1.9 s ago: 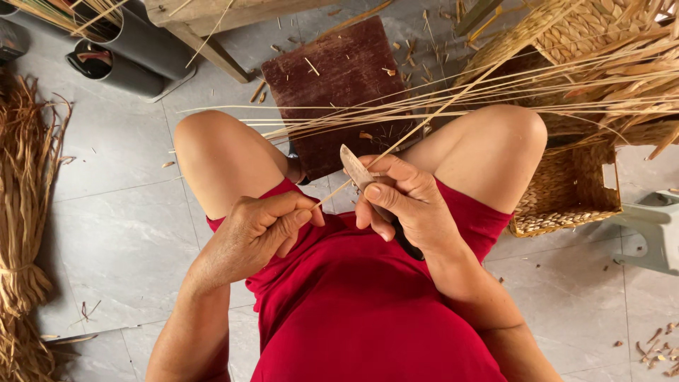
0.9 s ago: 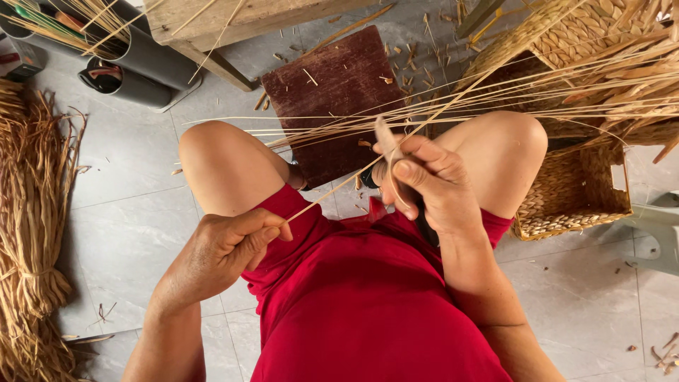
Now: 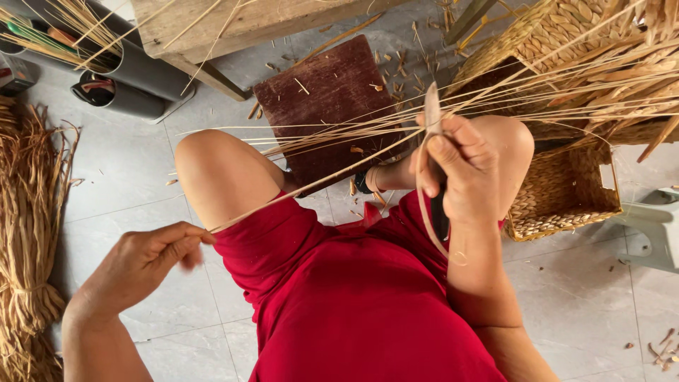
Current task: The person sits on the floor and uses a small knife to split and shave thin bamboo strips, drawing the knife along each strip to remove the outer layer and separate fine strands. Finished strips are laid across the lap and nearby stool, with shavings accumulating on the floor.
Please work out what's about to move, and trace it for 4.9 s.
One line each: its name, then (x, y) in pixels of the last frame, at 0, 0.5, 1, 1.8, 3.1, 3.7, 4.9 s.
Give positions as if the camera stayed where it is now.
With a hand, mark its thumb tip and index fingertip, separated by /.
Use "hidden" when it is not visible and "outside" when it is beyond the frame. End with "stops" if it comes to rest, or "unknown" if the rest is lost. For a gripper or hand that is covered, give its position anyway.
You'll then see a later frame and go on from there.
small black-handled knife: (436, 161) (393, 179) (450, 149) (405, 164) (423, 161) (389, 175) (377, 186)
long thin bamboo strip: (424, 128) (405, 129) (397, 138) (403, 127) (398, 135) (398, 117) (362, 155)
curled bamboo shaving strand: (422, 207) (362, 256) (372, 272) (293, 320) (272, 308) (273, 280) hidden
left hand: (200, 238)/(213, 233) (353, 167)/(357, 164) (286, 195)/(292, 194) (364, 156)/(371, 148) (361, 156)/(365, 146) (385, 101)/(381, 103) unknown
right hand: (435, 137)/(422, 123) (382, 161)/(371, 149) (453, 126)/(443, 109) (396, 146)/(387, 131) (414, 140)/(414, 116) (378, 156)/(373, 136) (366, 181)/(356, 169)

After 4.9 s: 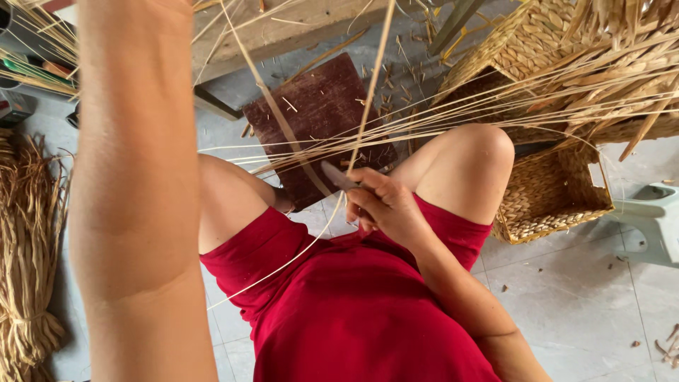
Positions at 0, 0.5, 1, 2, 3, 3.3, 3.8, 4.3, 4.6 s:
small black-handled knife: (367, 197) (464, 174) (464, 179) (455, 186) (455, 189) (456, 189) (412, 189) (394, 186) (438, 170)
long thin bamboo strip: (351, 168) (444, 149) (456, 151) (464, 148) (475, 141) (472, 142) (426, 136) (404, 130) (426, 131)
curled bamboo shaving strand: hidden hidden (306, 33) (407, 18) (480, 65) hidden hidden hidden hidden
right hand: (356, 193)/(346, 181) (468, 142)/(469, 128) (472, 149)/(465, 135) (463, 162)/(458, 149) (463, 167)/(459, 152) (463, 165)/(456, 151) (409, 165)/(403, 153) (388, 166)/(381, 151) (435, 141)/(426, 128)

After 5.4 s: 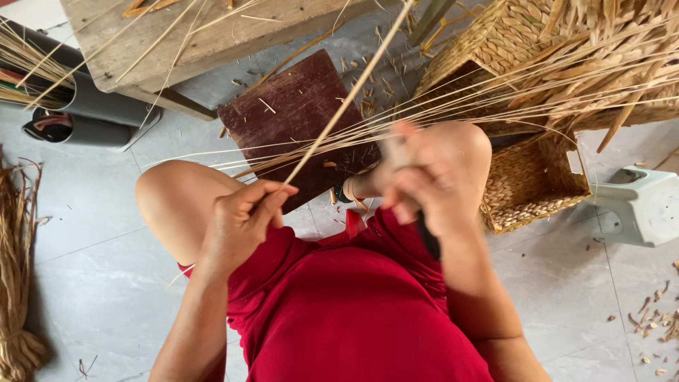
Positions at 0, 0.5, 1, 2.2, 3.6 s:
small black-handled knife: (412, 191) (383, 181) (407, 185) (369, 192) (504, 147)
long thin bamboo strip: (329, 127) (364, 140) (345, 148) (366, 147) (371, 141)
left hand: (282, 193)/(291, 191) (287, 206)/(294, 204) (283, 207)/(298, 213) (294, 204)/(302, 207) (237, 224)/(245, 223)
right hand: (411, 173)/(410, 134) (373, 158)/(361, 142) (399, 162)/(385, 129) (362, 172)/(348, 159) (506, 115)/(509, 90)

